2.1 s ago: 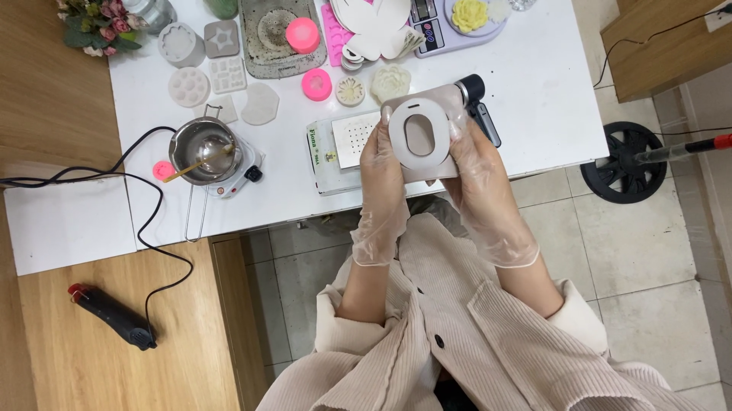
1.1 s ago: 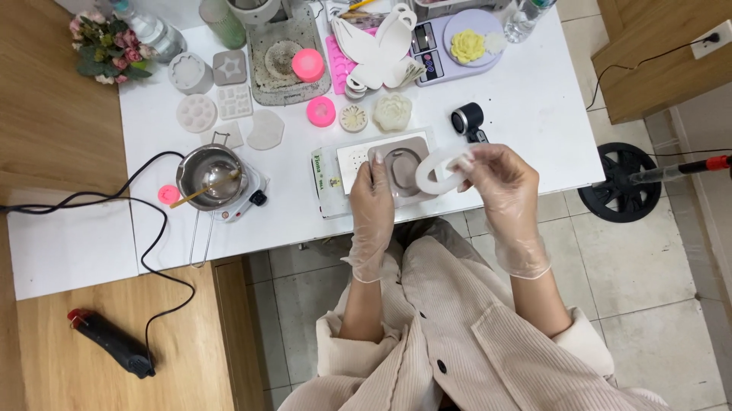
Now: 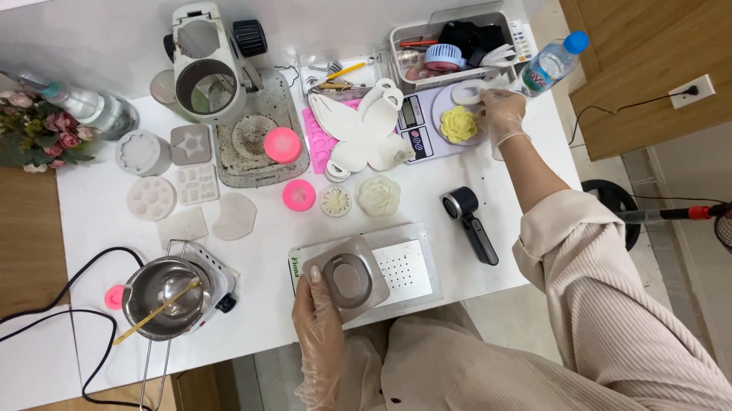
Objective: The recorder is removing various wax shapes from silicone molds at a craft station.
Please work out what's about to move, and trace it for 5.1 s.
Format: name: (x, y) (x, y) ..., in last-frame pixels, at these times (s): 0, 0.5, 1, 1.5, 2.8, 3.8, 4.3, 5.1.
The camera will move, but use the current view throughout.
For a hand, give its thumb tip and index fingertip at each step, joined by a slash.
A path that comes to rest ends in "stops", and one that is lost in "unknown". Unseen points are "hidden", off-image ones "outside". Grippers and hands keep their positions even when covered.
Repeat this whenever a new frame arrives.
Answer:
gray square silicone mold with oval cavity: (347, 279) (323, 270) (268, 241) (273, 219) (264, 206) stops
large round pink silicone flower mold: (282, 145) (282, 145) (282, 145) (282, 145) (284, 128) (434, 299) (452, 373) outside
small white wax flower: (281, 144) (281, 144) (281, 144) (281, 144) hidden (435, 297) (446, 349) (468, 392)
left hand: (315, 269)/(332, 271) (297, 268)/(317, 268) (265, 243)/(265, 238) (262, 216)/(246, 201) (314, 141)/(280, 106) (446, 335)/(434, 243) (470, 376)/(442, 316) (420, 370)/(445, 366)
right hand: (481, 90)/(482, 94) (511, 90)/(501, 92) (549, 265)/(533, 257) (534, 243)/(519, 241) (507, 220)/(500, 222) (453, 284)/(435, 254) (499, 339)/(468, 308) (533, 408)/(492, 386)

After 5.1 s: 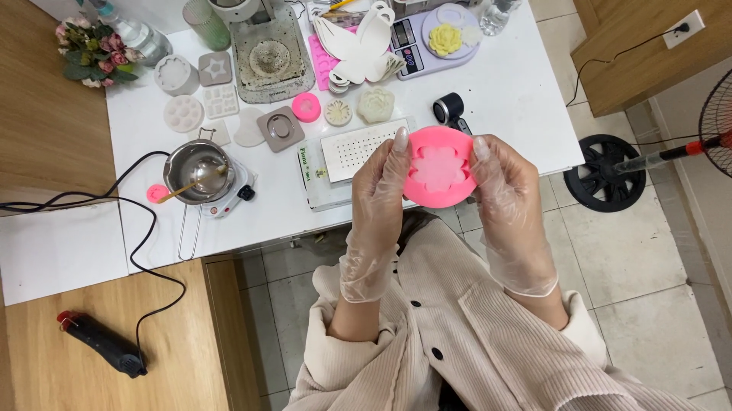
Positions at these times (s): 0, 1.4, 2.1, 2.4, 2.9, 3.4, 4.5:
large round pink silicone flower mold: (437, 167) (420, 161) (434, 163) (433, 164) (432, 160) (422, 153) (417, 155)
small white wax flower: (437, 168) (424, 164) (436, 166) (435, 165) (434, 161) (428, 155) (422, 158)
left hand: (397, 138)/(420, 158) (412, 146)/(401, 136) (416, 148)/(417, 136) (397, 142)/(414, 165) (403, 141)/(408, 165) (424, 144)/(420, 137) (412, 133)/(419, 132)
right hand: (478, 143)/(454, 157) (449, 146)/(432, 150) (463, 132)/(447, 159) (468, 132)/(439, 157) (463, 132)/(441, 154) (449, 125)/(442, 142) (456, 126)/(436, 160)

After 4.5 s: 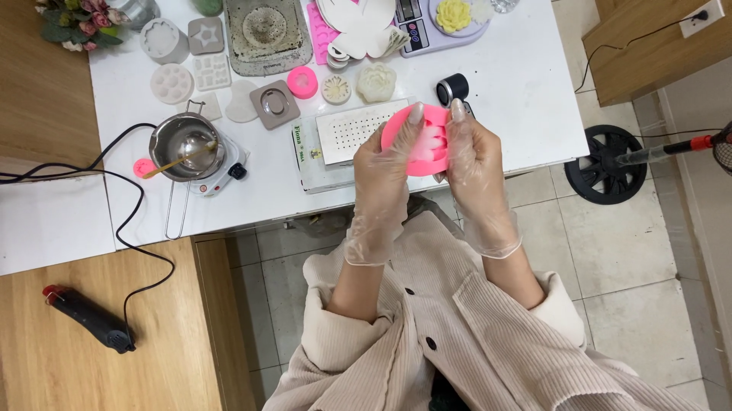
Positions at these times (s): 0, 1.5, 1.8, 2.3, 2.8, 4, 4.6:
large round pink silicone flower mold: (417, 139) (398, 146) (395, 144) (396, 151) (398, 156) (281, 159) (229, 156)
small white wax flower: (422, 143) (396, 145) (392, 146) (392, 152) (393, 155) (278, 161) (224, 158)
left hand: (414, 115)/(421, 115) (362, 117)/(386, 119) (360, 116)/(390, 117) (359, 116)/(387, 119) (364, 117)/(388, 124) (244, 137)/(277, 141) (207, 134)/(228, 138)
right hand: (462, 110)/(438, 146) (415, 133)/(419, 156) (413, 128)/(414, 146) (405, 142)/(402, 120) (404, 148)/(401, 125) (275, 150)/(272, 134) (203, 145)/(212, 127)

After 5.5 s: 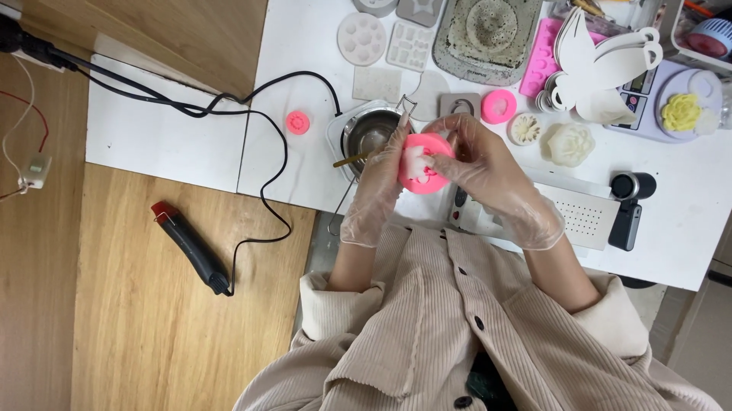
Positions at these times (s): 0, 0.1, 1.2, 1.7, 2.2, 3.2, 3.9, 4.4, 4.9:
large round pink silicone flower mold: (426, 163) (423, 156) (419, 156) (410, 158) (400, 154) (402, 148) (404, 138) (409, 147) (409, 134)
small white wax flower: (417, 163) (416, 156) (412, 162) (401, 159) (388, 154) (394, 148) (394, 136) (390, 144) (380, 144)
left hand: (400, 121)/(416, 132) (392, 119)/(418, 126) (438, 180)/(412, 127) (417, 168)/(398, 127) (398, 168)/(385, 118) (369, 162)/(378, 121) (411, 149)/(383, 102) (401, 147)/(398, 119) (377, 141)/(385, 121)
right hand: (428, 161)/(431, 130) (424, 156)/(428, 126) (423, 158)/(431, 131) (413, 160)/(415, 132) (395, 154)/(401, 129) (408, 142)/(407, 117) (414, 137)/(417, 108) (409, 143)/(410, 121) (412, 138)/(418, 110)

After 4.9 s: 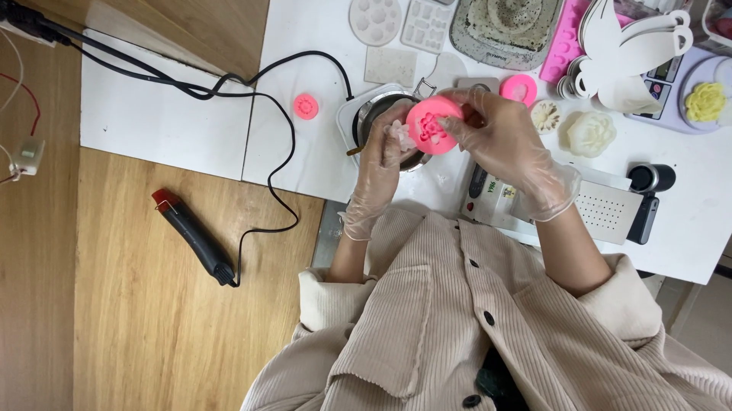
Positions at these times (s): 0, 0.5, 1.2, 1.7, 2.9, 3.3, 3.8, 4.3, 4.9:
large round pink silicone flower mold: (435, 126) (446, 118) (432, 120) (413, 123) (384, 136) (407, 135) (416, 148) (415, 147) (403, 135)
left hand: (400, 132)/(407, 110) (364, 114)/(395, 96) (423, 143)/(422, 122) (407, 145)/(405, 124) (366, 143)/(374, 138) (382, 139)/(386, 129) (392, 135)/(404, 133) (388, 129)/(405, 132) (408, 130)/(401, 135)
right hand: (438, 130)/(445, 99) (455, 115)/(459, 88) (444, 120)/(451, 79) (432, 139)/(438, 114) (419, 139)/(418, 114) (408, 144)/(416, 116) (425, 143)/(432, 126) (421, 146)/(432, 120) (414, 144)/(425, 122)

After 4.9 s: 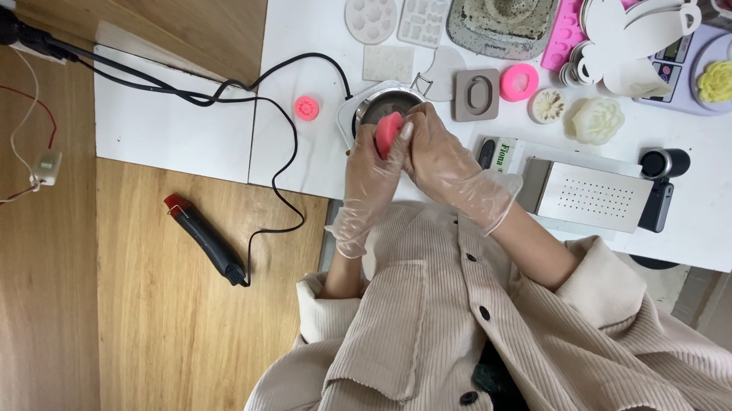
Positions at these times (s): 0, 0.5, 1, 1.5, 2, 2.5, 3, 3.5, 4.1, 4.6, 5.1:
large round pink silicone flower mold: (389, 134) (359, 130) (384, 126) (388, 138) (386, 147) (391, 142) (393, 144) (383, 140) (339, 128) (329, 135) (305, 177)
left hand: (392, 128)/(387, 133) (341, 127)/(346, 143) (371, 129)/(368, 123) (373, 131)/(380, 123) (383, 142)/(381, 130) (382, 140)/(383, 127) (382, 144)/(383, 129) (380, 134)/(375, 125) (306, 129)/(325, 121) (299, 142)/(316, 130) (277, 179)/(287, 170)
right hand: (400, 142)/(410, 118) (411, 130)/(413, 114) (387, 145)/(388, 110) (390, 138)/(407, 120) (398, 150)/(406, 131) (398, 146)/(409, 122) (397, 148)/(410, 134) (393, 143)/(407, 126) (401, 147)/(410, 134) (419, 141)/(425, 131) (411, 162)/(395, 169)

